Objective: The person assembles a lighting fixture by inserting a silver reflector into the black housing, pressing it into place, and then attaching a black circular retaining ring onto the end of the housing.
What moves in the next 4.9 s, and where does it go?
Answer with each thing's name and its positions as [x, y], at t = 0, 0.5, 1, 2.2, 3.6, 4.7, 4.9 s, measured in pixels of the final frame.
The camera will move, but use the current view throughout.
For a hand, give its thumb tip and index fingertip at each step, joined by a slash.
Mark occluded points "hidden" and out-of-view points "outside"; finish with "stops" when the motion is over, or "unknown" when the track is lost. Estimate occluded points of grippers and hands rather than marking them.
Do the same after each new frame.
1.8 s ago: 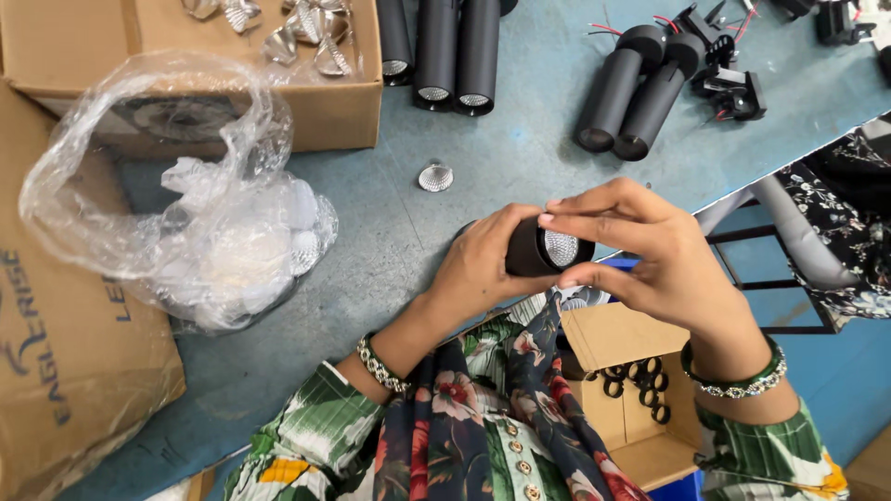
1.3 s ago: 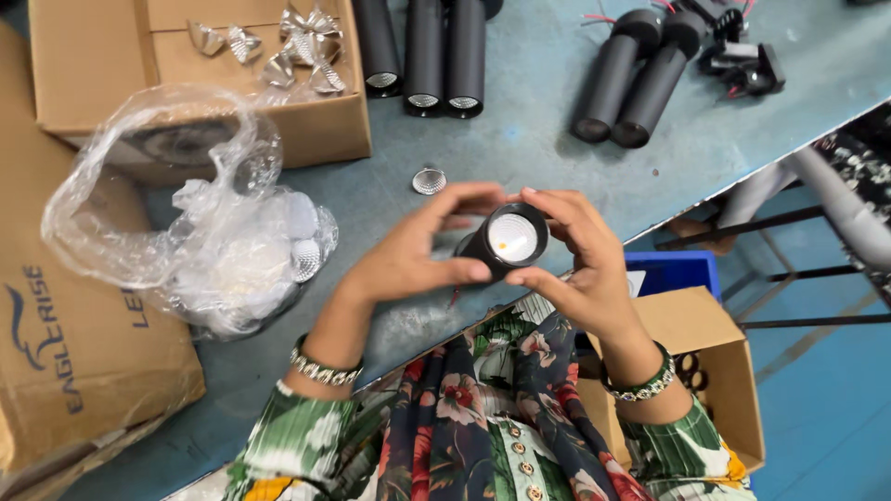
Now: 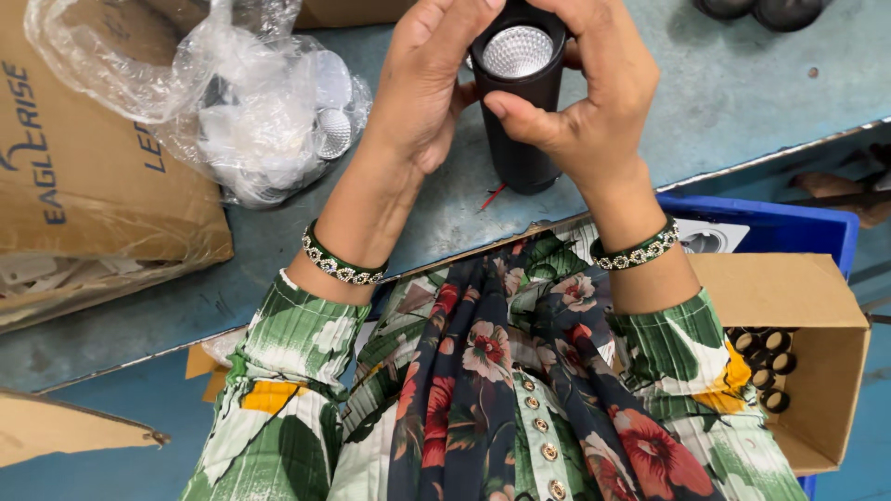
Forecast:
black cylindrical lamp housing with reflector: [522, 104] [519, 108] [538, 150] [601, 87] [613, 99] [601, 92] [586, 89]
black retaining ring: [518, 45] [516, 49] [571, 144] [617, 73] [624, 93] [615, 85] [615, 77]
left hand: [479, 1]/[500, 4] [479, 7]/[481, 28] [559, 192]/[577, 76] [593, 43]/[616, 27] [591, 158]/[599, 101] [593, 143]/[592, 99] [587, 128]/[591, 87]
right hand: [481, 94]/[539, 5] [476, 97]/outside [555, 196]/[621, 91] [549, 139]/[646, 76] [600, 157]/[626, 114] [600, 139]/[615, 113] [580, 152]/[663, 91]

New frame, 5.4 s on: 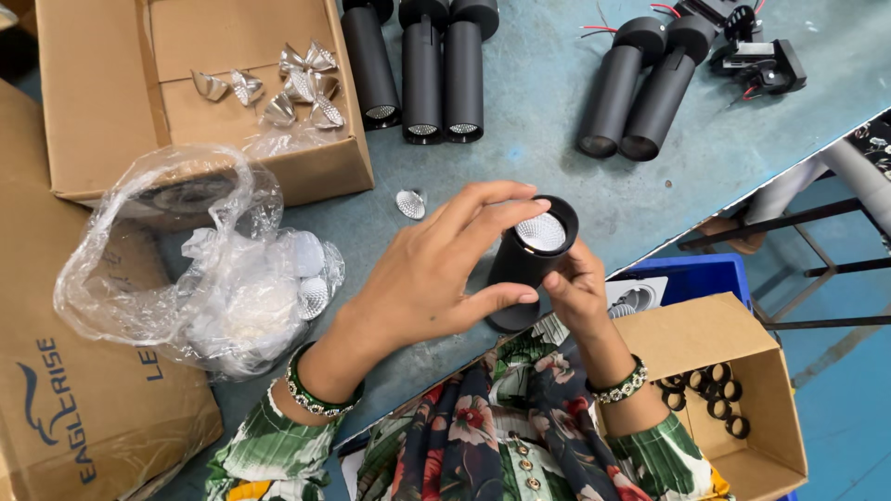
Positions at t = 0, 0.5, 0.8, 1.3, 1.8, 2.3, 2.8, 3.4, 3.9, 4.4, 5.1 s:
black cylindrical lamp housing with reflector: [526, 264] [514, 261] [514, 258] [517, 262] [514, 260] [528, 257] [560, 258] [571, 263] [583, 252] [586, 249] [564, 256]
black retaining ring: [544, 225] [526, 227] [526, 222] [529, 223] [525, 227] [531, 244] [565, 247] [602, 247] [625, 226] [622, 227] [581, 233]
left hand: [535, 302]/[538, 204] [552, 263]/[524, 181] [549, 254]/[528, 190] [543, 256]/[539, 197] [542, 253]/[536, 201] [561, 279]/[521, 210] [601, 274]/[574, 214] [638, 252]/[597, 220] [654, 229]/[623, 171] [651, 233]/[622, 180] [606, 268]/[575, 201]
right hand: [549, 279]/[544, 226] [536, 279]/[540, 220] [533, 275]/[538, 226] [535, 275]/[537, 221] [529, 278]/[537, 224] [555, 277]/[541, 223] [555, 280]/[545, 233] [552, 249]/[569, 210] [537, 209]/[568, 177] [561, 262]/[610, 224] [545, 271]/[609, 230]

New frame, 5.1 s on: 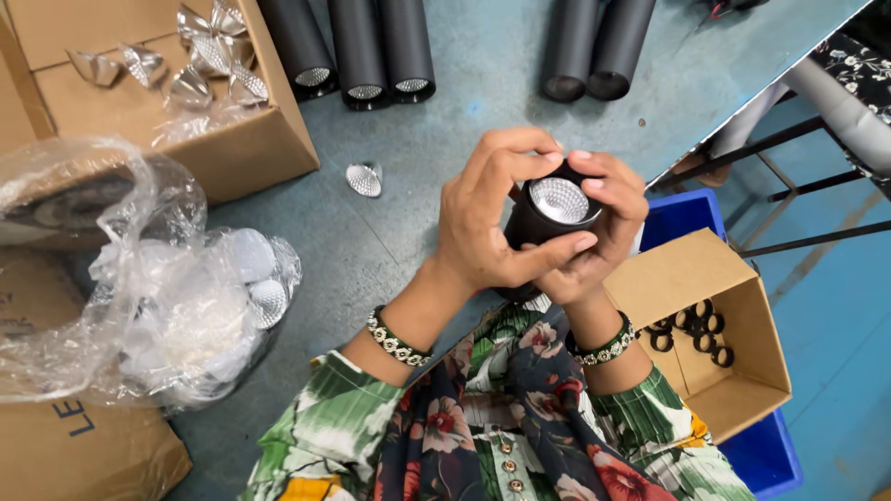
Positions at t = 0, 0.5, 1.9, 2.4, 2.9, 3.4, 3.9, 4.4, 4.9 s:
black cylindrical lamp housing with reflector: [546, 225] [547, 219] [569, 219] [557, 217] [544, 265] [553, 283] [547, 287] [543, 241] [538, 237]
black retaining ring: [564, 196] [567, 197] [585, 184] [570, 175] [548, 254] [558, 279] [558, 286] [555, 224] [551, 230]
left hand: [595, 237]/[555, 160] [593, 229]/[546, 164] [600, 225]/[555, 170] [542, 179]/[558, 127] [552, 208]/[572, 222] [564, 238]/[581, 256] [562, 239]/[576, 252] [536, 236]/[506, 170] [590, 270]/[538, 196]
right hand: [524, 242]/[595, 188] [548, 224]/[596, 186] [547, 232]/[602, 170] [511, 223]/[599, 170] [485, 264]/[574, 226] [476, 267]/[569, 257] [493, 261]/[581, 251] [492, 249]/[576, 185] [503, 230]/[575, 188]

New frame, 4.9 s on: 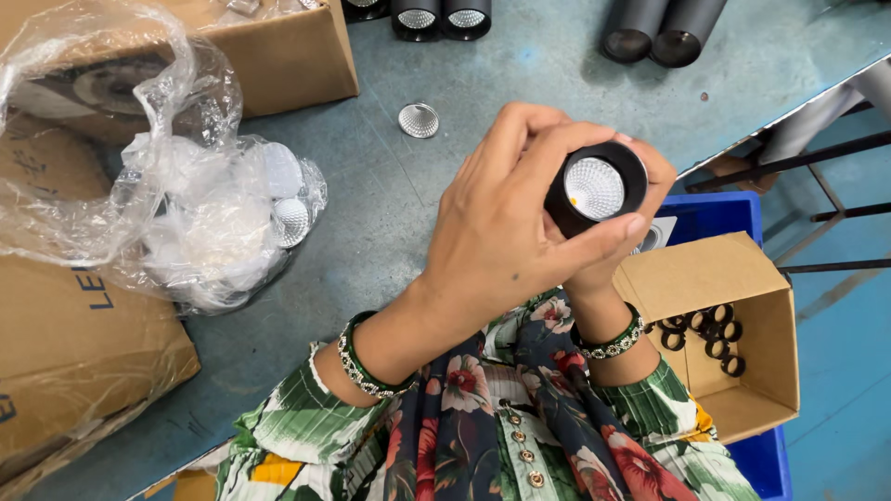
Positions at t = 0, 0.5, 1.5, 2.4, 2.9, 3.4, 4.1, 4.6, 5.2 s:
black cylindrical lamp housing with reflector: [582, 198] [583, 202] [583, 199] [577, 203] [568, 213] [572, 224] [585, 216] [563, 219] [557, 216]
black retaining ring: [604, 182] [607, 187] [593, 184] [594, 189] [595, 205] [582, 215] [598, 212] [608, 206] [514, 125]
left hand: [640, 228]/[596, 145] [641, 237]/[593, 147] [630, 228]/[587, 153] [626, 239]/[583, 159] [586, 238]/[576, 160] [560, 210]/[579, 166] [579, 214]/[592, 165] [626, 259]/[627, 165] [483, 118]/[510, 96]
right hand: [541, 192]/[623, 157] [610, 196]/[592, 154] [603, 205]/[604, 153] [542, 211]/[632, 177] [507, 222]/[622, 201] [519, 227]/[604, 220] [526, 227]/[631, 212] [505, 248]/[530, 202] [527, 251]/[558, 176]

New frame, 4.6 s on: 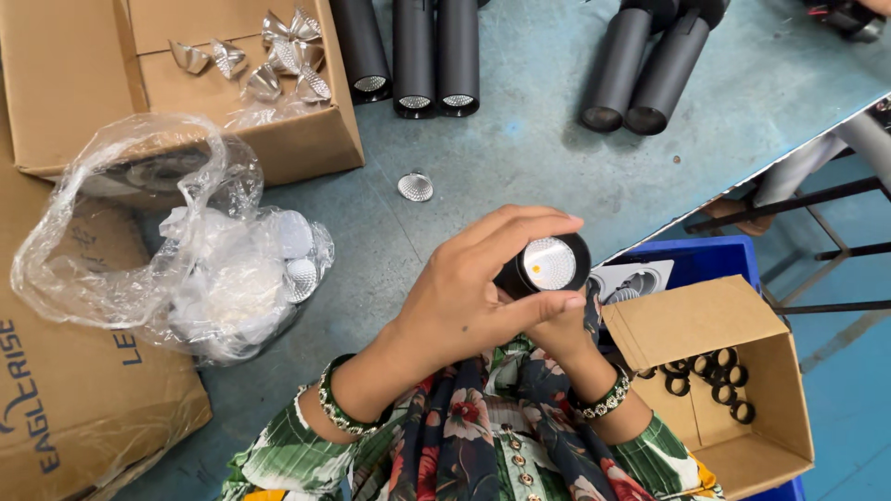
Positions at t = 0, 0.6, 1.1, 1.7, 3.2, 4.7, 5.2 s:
black cylindrical lamp housing with reflector: [537, 270] [538, 266] [541, 268] [547, 274] [571, 303] [540, 278] [530, 273]
black retaining ring: [554, 262] [479, 199] [507, 243] [511, 238] [430, 231] stops
left hand: [577, 305]/[571, 227] [453, 194]/[479, 173] [516, 281]/[509, 197] [533, 282]/[511, 205] [598, 356]/[591, 262] [554, 330]/[550, 230] [444, 254]/[430, 201]
right hand: [496, 296]/[516, 253] [513, 299]/[536, 231] [492, 281]/[553, 234] [523, 305]/[533, 251] [527, 325]/[598, 291] [537, 316]/[608, 274] [509, 297]/[559, 232]

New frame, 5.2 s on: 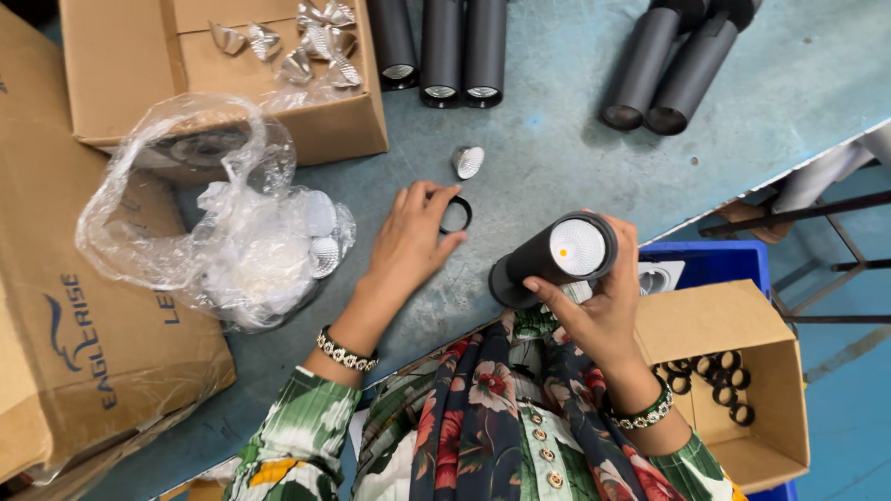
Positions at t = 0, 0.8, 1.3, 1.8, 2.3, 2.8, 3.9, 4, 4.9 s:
black cylindrical lamp housing with reflector: [551, 259] [574, 267] [579, 253] [575, 245] [571, 244] [574, 249] [568, 266] [560, 268] [556, 260]
black retaining ring: [454, 214] [598, 261] [589, 245] [583, 233] [578, 236] [578, 243] [576, 260] [570, 259] [577, 240]
left hand: [466, 238]/[455, 185] [605, 310]/[608, 226] [605, 287]/[584, 215] [607, 269]/[566, 200] [603, 270]/[560, 203] [606, 270]/[567, 208] [589, 283]/[571, 212] [554, 248]/[566, 202] [555, 284]/[555, 209]
right hand: [529, 283]/[582, 220] [542, 293]/[588, 239] [555, 291]/[570, 267] [548, 279]/[559, 266] [550, 282]/[563, 269] [555, 286]/[595, 246] [540, 294]/[597, 273] [532, 294]/[593, 267] [584, 271]/[600, 241]

